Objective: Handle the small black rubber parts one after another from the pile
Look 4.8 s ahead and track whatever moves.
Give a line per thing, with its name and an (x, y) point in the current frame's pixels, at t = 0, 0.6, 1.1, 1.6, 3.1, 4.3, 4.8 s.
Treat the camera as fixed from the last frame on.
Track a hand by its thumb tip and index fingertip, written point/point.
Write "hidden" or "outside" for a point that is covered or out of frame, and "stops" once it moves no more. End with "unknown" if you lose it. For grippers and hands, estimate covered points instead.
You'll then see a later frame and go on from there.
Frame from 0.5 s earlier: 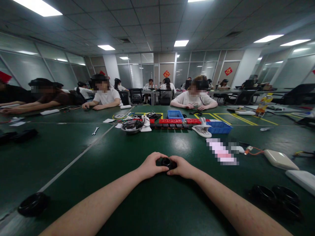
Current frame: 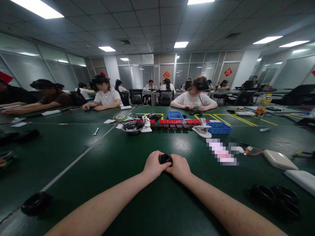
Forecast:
left hand: (169, 164)/(165, 157) (166, 170)/(168, 158) (167, 170)/(169, 159) (168, 168)/(166, 158) (168, 168)/(167, 158) (153, 148)/(150, 159) (166, 168)/(162, 153)
right hand: (165, 167)/(170, 162) (170, 173)/(163, 161) (170, 174)/(166, 166) (167, 172)/(170, 165) (168, 172)/(168, 165) (185, 144)/(188, 156) (167, 163)/(171, 151)

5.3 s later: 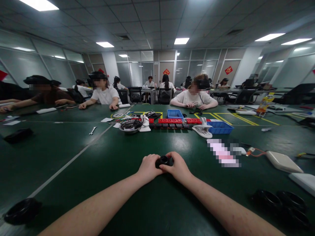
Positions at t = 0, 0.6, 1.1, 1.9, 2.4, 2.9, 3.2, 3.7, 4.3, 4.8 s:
left hand: (165, 170)/(161, 162) (164, 175)/(165, 163) (168, 175)/(162, 161) (167, 173)/(164, 165) (166, 171)/(166, 161) (169, 173)/(164, 159) (169, 171)/(163, 164) (166, 175)/(164, 166) (167, 175)/(166, 156) (169, 171)/(164, 164)
right hand: (162, 166)/(166, 159) (169, 172)/(163, 155) (164, 168)/(168, 155) (166, 168)/(163, 158) (168, 167)/(163, 155) (164, 165)/(169, 156) (163, 165)/(167, 159) (169, 170)/(163, 160) (170, 166)/(170, 148) (164, 167)/(169, 160)

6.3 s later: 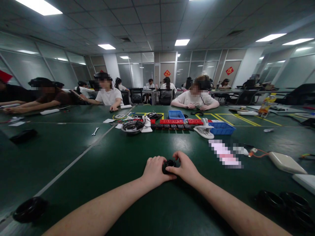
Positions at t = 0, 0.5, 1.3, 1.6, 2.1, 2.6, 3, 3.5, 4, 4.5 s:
left hand: (176, 178)/(167, 164) (173, 177)/(168, 168) (170, 174)/(169, 156) (172, 174)/(166, 158) (175, 169)/(166, 163) (171, 172)/(168, 162) (169, 173)/(169, 158) (173, 172)/(167, 161) (171, 171)/(165, 164) (169, 177)/(169, 166)
right hand: (168, 168)/(173, 159) (169, 169)/(170, 162) (172, 166)/(171, 152) (168, 167)/(172, 154) (166, 165)/(172, 158) (171, 165)/(166, 157) (171, 164)/(167, 151) (167, 167)/(172, 156) (168, 167)/(170, 160) (173, 172)/(165, 161)

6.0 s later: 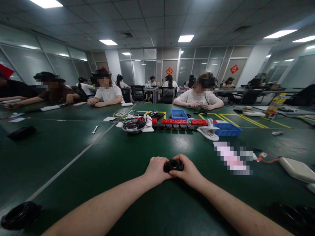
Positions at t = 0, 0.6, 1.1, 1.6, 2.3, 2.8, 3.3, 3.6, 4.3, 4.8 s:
left hand: (175, 176)/(169, 166) (174, 180)/(171, 170) (174, 180)/(172, 154) (177, 178)/(170, 163) (173, 181)/(171, 168) (173, 177)/(173, 161) (177, 179)/(171, 160) (174, 175)/(170, 165) (173, 182)/(170, 170) (174, 174)/(173, 155)
right hand: (172, 172)/(174, 162) (178, 176)/(169, 163) (172, 171)/(173, 161) (172, 170)/(174, 160) (175, 175)/(170, 163) (174, 172)/(173, 162) (172, 170)/(174, 159) (171, 171)/(174, 164) (176, 177)/(169, 163) (173, 171)/(175, 156)

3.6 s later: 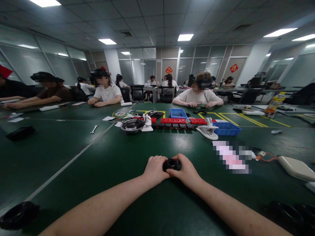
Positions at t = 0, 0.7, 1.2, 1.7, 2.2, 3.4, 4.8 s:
left hand: (173, 174)/(169, 164) (171, 181)/(169, 169) (172, 173)/(171, 154) (174, 175)/(169, 165) (172, 181)/(171, 168) (175, 175)/(170, 162) (172, 173)/(172, 155)
right hand: (169, 170)/(173, 163) (175, 176)/(168, 162) (172, 170)/(174, 155) (170, 169)/(172, 161) (175, 176)/(166, 163) (170, 170)/(173, 161) (174, 172)/(171, 153)

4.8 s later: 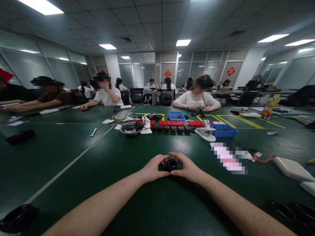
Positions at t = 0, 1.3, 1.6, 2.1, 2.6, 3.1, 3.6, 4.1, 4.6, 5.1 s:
left hand: (170, 175)/(171, 157) (170, 178)/(168, 168) (170, 177)/(172, 165) (171, 172)/(168, 154) (171, 173)/(168, 164) (170, 177)/(169, 166) (170, 177)/(171, 162) (172, 176)/(169, 160) (173, 175)/(168, 167) (169, 180)/(171, 171)
right hand: (172, 173)/(169, 154) (172, 174)/(166, 163) (172, 173)/(166, 161) (171, 167)/(172, 155) (168, 167)/(173, 163) (171, 171)/(167, 162) (173, 171)/(171, 163) (170, 168)/(172, 159) (170, 170)/(170, 161) (175, 176)/(167, 164)

